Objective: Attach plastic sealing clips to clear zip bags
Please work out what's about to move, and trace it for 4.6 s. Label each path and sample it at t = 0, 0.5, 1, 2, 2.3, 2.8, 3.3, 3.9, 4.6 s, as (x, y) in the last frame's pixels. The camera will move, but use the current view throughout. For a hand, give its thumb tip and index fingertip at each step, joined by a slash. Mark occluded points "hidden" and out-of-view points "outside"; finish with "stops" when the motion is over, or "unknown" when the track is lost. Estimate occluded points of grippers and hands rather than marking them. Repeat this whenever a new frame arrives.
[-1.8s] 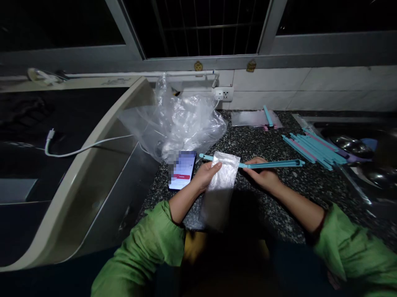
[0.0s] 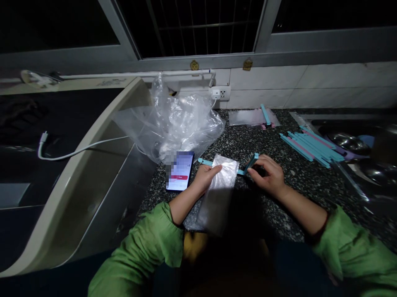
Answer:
blue sealing clip: (239, 171) (232, 167) (226, 168) (227, 169) (226, 170) (227, 169) (234, 158) (245, 145) (239, 149)
folded clear plastic bag: (218, 193) (219, 196) (221, 199) (223, 200) (222, 200) (225, 198) (230, 184) (237, 170) (235, 175)
left hand: (226, 165)/(212, 177) (229, 169)/(222, 179) (231, 172)/(217, 180) (229, 168)/(219, 176) (227, 166)/(220, 172) (224, 165)/(219, 173) (234, 174)/(226, 181) (234, 174)/(225, 179) (238, 154)/(234, 162)
right hand: (248, 167)/(249, 167) (241, 172)/(239, 170) (236, 174)/(234, 172) (232, 175)/(230, 173) (233, 174)/(233, 166) (234, 175)/(238, 175) (242, 164)/(244, 165) (251, 153)/(254, 154) (247, 157)/(245, 156)

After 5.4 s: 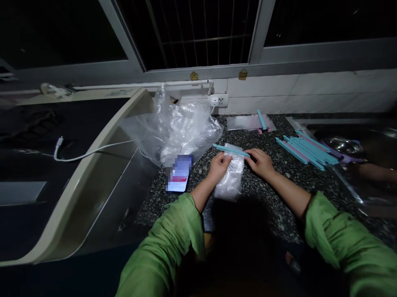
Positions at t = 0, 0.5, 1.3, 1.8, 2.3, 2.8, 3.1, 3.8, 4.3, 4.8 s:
blue sealing clip: (231, 150) (255, 129) (258, 117) stops
folded clear plastic bag: (230, 172) (246, 142) (243, 121) stops
crinkled clear plastic bag: hidden hidden hidden hidden hidden (196, 131) (207, 140) (236, 161) (240, 179) (239, 177)
left hand: (233, 156)/(231, 161) (239, 146)/(238, 142) (232, 129)/(226, 119) (217, 134)/(210, 125) (204, 148)/(195, 140) (210, 148)/(204, 139) (207, 157)/(198, 147) (227, 171)/(226, 165) (218, 175)/(225, 169) (218, 174)/(221, 169)
right hand: (244, 156)/(242, 154) (262, 138)/(262, 137) (259, 123)/(263, 124) (231, 130)/(230, 128) (190, 126)/(187, 119) (202, 127)/(201, 128) (221, 138)/(220, 137) (256, 167)/(255, 166) (264, 185)/(267, 185) (265, 169)/(264, 168)

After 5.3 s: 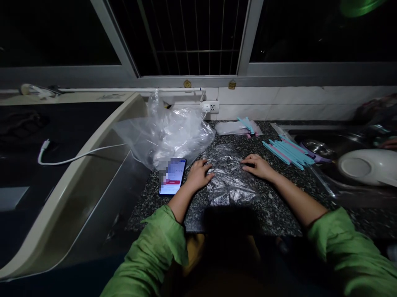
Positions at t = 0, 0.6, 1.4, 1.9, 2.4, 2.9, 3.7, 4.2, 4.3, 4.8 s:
crinkled clear plastic bag: (228, 175) (228, 175) (229, 170) (228, 176) (226, 172) (225, 167) stops
left hand: (213, 174)/(212, 166) (207, 163)/(210, 164) (210, 189)/(213, 189) (211, 190)/(212, 193) (212, 182)/(210, 174) (207, 173)/(205, 180) (220, 176)/(220, 171) (215, 172)/(214, 169) (215, 172)/(214, 168) (212, 175)/(213, 171)
right hand: (243, 167)/(240, 163) (245, 156)/(245, 159) (257, 181)/(254, 183) (248, 191)/(240, 179) (246, 177)/(242, 178) (241, 166)/(241, 164) (234, 172)/(231, 170) (230, 169)/(228, 166) (229, 172)/(229, 168) (231, 172)/(231, 172)

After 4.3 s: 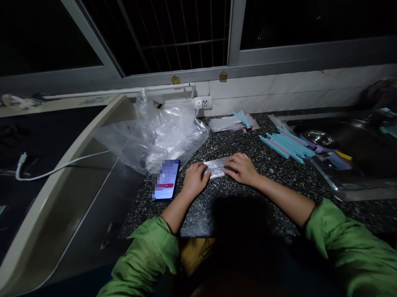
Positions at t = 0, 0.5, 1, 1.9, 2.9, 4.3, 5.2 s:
crinkled clear plastic bag: (217, 167) (217, 166) (215, 168) (214, 205) (214, 193) (210, 188) (209, 188)
left hand: (209, 172)/(208, 168) (207, 175)/(208, 171) (200, 166)/(201, 168) (220, 178)/(219, 171) (220, 170)/(219, 171) (216, 169)/(214, 171) (215, 167)/(213, 171)
right hand: (224, 171)/(223, 166) (225, 170)/(226, 170) (227, 171)/(228, 173) (216, 180)/(221, 181) (226, 166)/(228, 168) (277, 146)/(277, 145) (274, 148)/(279, 149)

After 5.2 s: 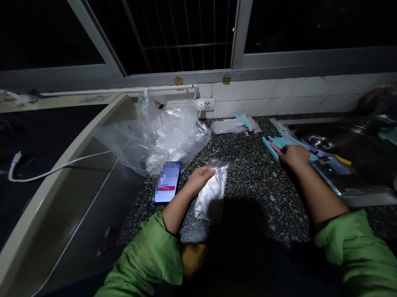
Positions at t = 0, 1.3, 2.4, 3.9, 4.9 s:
pink sealing clip: (278, 150) (231, 165) (217, 173) stops
left hand: (219, 170)/(216, 174) (217, 169)/(215, 172) (208, 169)/(211, 171) (215, 163)/(217, 175) (215, 165)/(217, 172)
right hand: (277, 152)/(282, 153) (236, 167)/(239, 166) (229, 175)/(230, 173) (225, 176)/(225, 174) (226, 174)/(225, 173)

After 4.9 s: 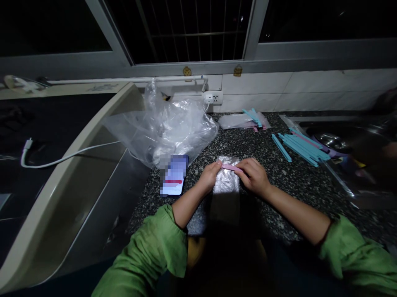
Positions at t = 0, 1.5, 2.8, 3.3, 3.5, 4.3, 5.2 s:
crinkled clear plastic bag: (225, 189) (223, 185) (214, 180) (213, 180) (214, 181) (218, 180) (212, 187)
pink sealing clip: (235, 169) (235, 164) (246, 158) (245, 159) (247, 164) stops
left hand: (224, 160)/(225, 167) (221, 157)/(221, 167) (208, 150)/(212, 158) (208, 151)/(210, 161) (210, 152)/(210, 164) (218, 157)/(218, 161) (221, 168)/(219, 168)
right hand: (235, 170)/(234, 169) (243, 166)/(243, 164) (259, 159)/(260, 157) (253, 162)/(255, 158) (244, 167)/(245, 161) (242, 167)/(243, 166) (243, 165)/(245, 165)

